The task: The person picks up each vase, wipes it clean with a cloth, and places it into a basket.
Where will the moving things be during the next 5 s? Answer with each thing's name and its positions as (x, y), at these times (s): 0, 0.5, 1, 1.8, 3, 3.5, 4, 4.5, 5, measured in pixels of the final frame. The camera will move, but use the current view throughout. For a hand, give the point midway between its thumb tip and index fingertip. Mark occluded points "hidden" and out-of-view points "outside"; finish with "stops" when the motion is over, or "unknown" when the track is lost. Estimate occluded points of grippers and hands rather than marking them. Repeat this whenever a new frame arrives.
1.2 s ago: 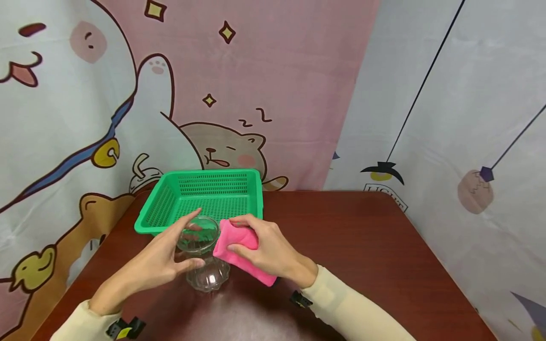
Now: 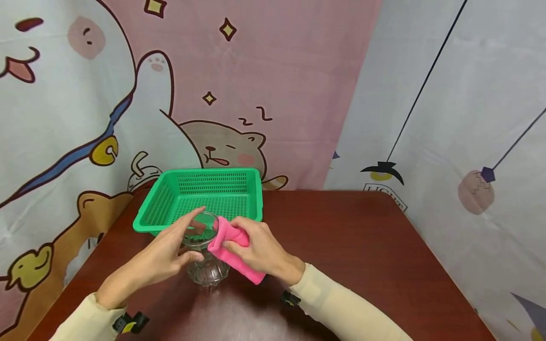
pink cloth: (236, 250) (236, 255) (243, 266) (246, 272) (237, 257) (237, 250) (236, 250) (235, 252) (235, 257)
right hand: (230, 239) (229, 246) (236, 258) (239, 263) (228, 243) (229, 235) (228, 239) (228, 242) (227, 248)

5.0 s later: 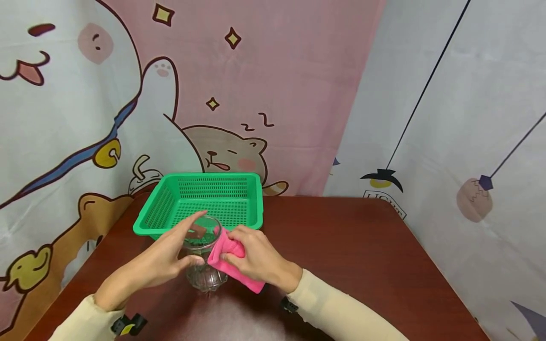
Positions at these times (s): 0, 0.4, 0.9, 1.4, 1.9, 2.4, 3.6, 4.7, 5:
pink cloth: (235, 260) (239, 266) (244, 272) (247, 277) (247, 277) (247, 274) (240, 255) stops
right hand: (228, 251) (231, 256) (236, 268) (239, 271) (239, 269) (238, 265) (230, 243) stops

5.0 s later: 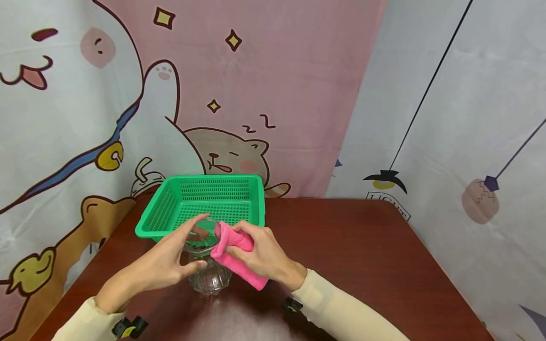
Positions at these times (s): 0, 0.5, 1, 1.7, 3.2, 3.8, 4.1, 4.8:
pink cloth: (239, 255) (238, 259) (238, 260) (246, 270) (249, 277) (246, 271) (244, 267) (240, 258)
right hand: (232, 244) (232, 250) (231, 253) (237, 262) (240, 270) (237, 261) (233, 256) (230, 247)

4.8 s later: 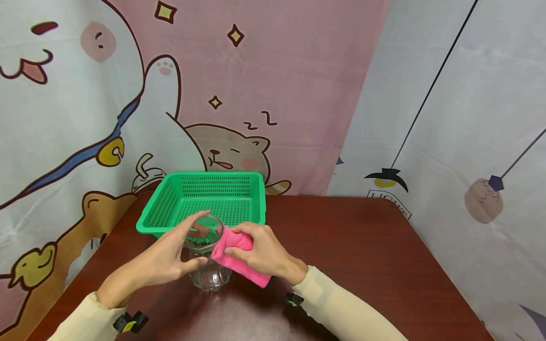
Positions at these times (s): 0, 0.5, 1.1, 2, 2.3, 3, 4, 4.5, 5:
pink cloth: (241, 256) (242, 246) (242, 247) (241, 249) (241, 250) (240, 252) (247, 269) (250, 275) (251, 275)
right hand: (231, 244) (234, 233) (233, 235) (233, 238) (233, 239) (233, 244) (238, 261) (241, 266) (242, 267)

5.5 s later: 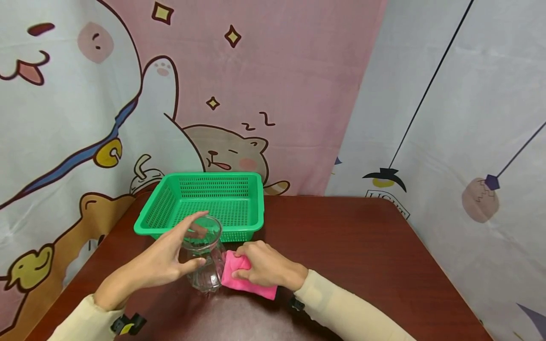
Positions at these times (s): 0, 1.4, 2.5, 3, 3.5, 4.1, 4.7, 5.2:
pink cloth: (247, 275) (239, 254) (237, 254) (238, 259) (244, 269) (248, 276) stops
right hand: (239, 267) (231, 244) (230, 245) (229, 250) (235, 259) (240, 268) (240, 268) (238, 264)

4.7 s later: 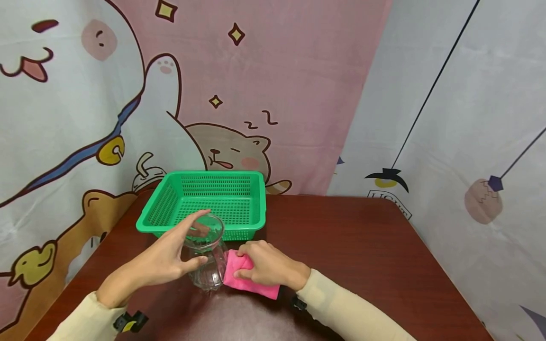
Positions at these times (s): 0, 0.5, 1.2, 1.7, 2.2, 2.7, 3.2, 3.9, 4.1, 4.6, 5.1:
pink cloth: (249, 275) (249, 272) (240, 260) (238, 252) (243, 244) (247, 244) (251, 244) (256, 249) (256, 250) (251, 256) (242, 253)
right hand: (241, 267) (239, 263) (230, 247) (233, 240) (238, 237) (240, 240) (245, 239) (249, 240) (250, 241) (243, 244) (234, 239)

